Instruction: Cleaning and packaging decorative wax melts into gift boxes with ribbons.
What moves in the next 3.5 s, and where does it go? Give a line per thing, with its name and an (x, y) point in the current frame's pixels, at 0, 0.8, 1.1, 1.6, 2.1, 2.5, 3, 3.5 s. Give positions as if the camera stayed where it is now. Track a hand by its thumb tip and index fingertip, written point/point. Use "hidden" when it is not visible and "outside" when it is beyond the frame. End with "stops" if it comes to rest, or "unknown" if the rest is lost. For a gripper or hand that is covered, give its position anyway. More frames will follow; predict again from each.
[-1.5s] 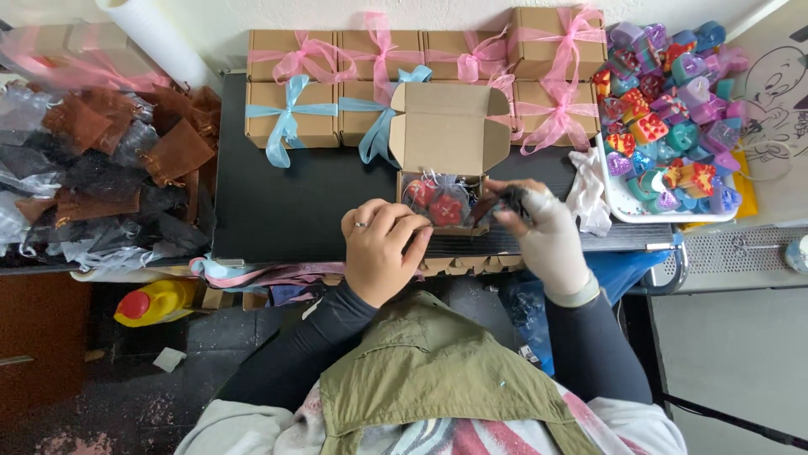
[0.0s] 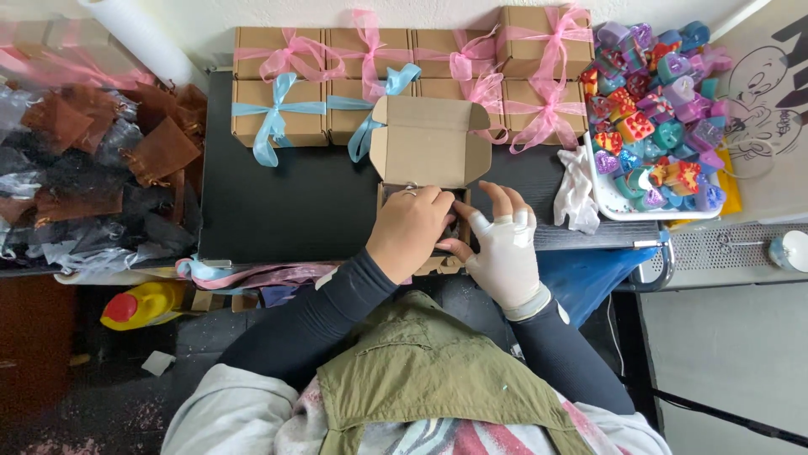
brown cardboard gift box without ribbon: (425, 205) (427, 211) (431, 225) (438, 236) (435, 245) (434, 255) (439, 258) (431, 257)
black organza pouch with wax melt: (456, 219) (450, 211) (451, 221) (459, 230) (455, 240) (458, 247) hidden hidden
left hand: (449, 220)/(444, 208) (413, 256)/(355, 168) (420, 263)/(359, 173) (428, 281)/(380, 192) (429, 292)/(378, 205) (420, 290)/(377, 203) (413, 301)/(405, 236) (413, 286)/(363, 204)
right hand: (440, 246)/(458, 204) (520, 194)/(476, 146) (527, 233)/(471, 178) (491, 242)/(489, 193) (489, 250)/(484, 202) (509, 253)/(496, 220) (481, 285)/(481, 227) (466, 265)/(495, 201)

